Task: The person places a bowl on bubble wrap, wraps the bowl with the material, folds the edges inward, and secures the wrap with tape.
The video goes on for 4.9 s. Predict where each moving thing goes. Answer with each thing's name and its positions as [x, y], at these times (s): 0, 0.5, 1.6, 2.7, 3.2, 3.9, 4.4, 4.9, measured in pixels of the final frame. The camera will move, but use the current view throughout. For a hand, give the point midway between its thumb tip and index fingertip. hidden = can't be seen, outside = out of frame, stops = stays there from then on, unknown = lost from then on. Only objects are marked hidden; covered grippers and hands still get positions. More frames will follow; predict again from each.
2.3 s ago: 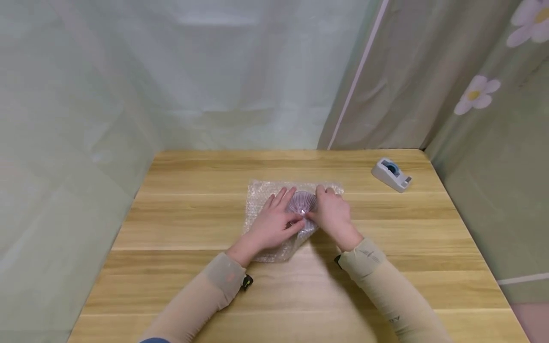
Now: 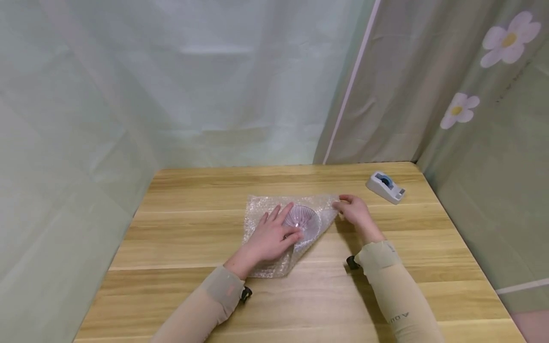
right hand: [328, 200] [323, 196] [313, 199] [304, 206] [303, 208] [295, 218] [293, 218] [292, 222]

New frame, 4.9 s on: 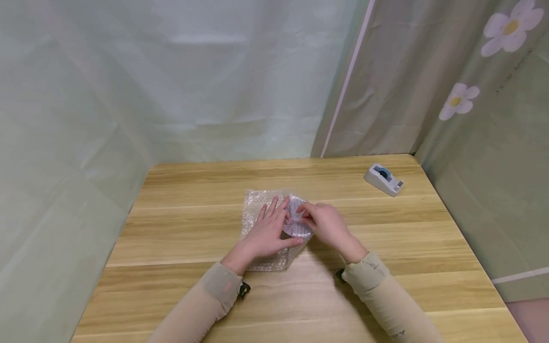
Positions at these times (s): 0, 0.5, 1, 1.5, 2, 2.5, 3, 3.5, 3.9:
left hand: [287, 232] [286, 228] [284, 228] [284, 227] [284, 227] [276, 216] [238, 195] [238, 194] [241, 190]
right hand: [290, 217] [291, 222] [294, 222] [298, 233] [301, 228] stops

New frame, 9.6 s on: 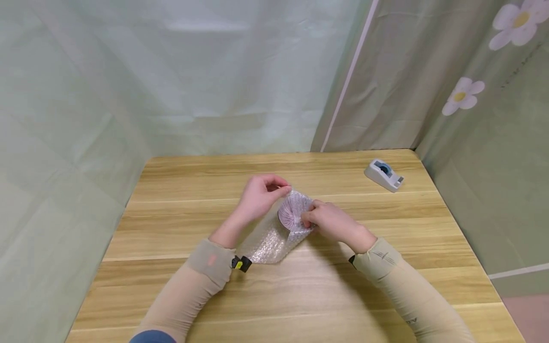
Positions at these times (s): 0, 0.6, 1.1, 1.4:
left hand: [281, 189] [290, 194] [296, 197] [297, 199]

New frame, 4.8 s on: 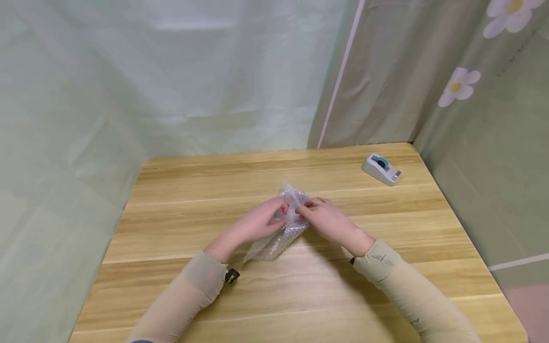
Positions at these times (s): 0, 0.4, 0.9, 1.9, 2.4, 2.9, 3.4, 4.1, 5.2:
clear bubble wrap sheet: [281, 227] [281, 223] [279, 224] [279, 223] [280, 225] [279, 224] [281, 222] [283, 218] [286, 214]
left hand: [277, 219] [260, 241] [239, 249] [238, 255] [239, 263] [245, 257] [254, 250] [261, 231] [274, 207]
right hand: [293, 215] [291, 221] [291, 222] [291, 223] [290, 221] [287, 223] stops

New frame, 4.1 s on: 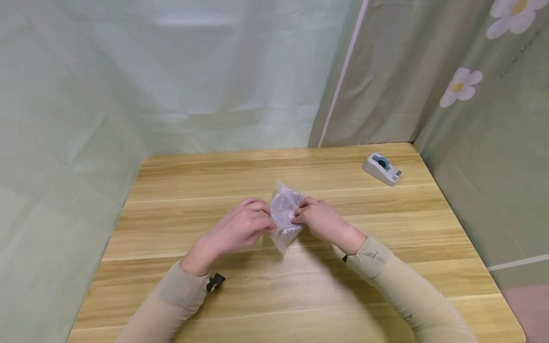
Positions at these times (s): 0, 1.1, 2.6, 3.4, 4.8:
left hand: [262, 229] [275, 206] [281, 210] [277, 216] [273, 204]

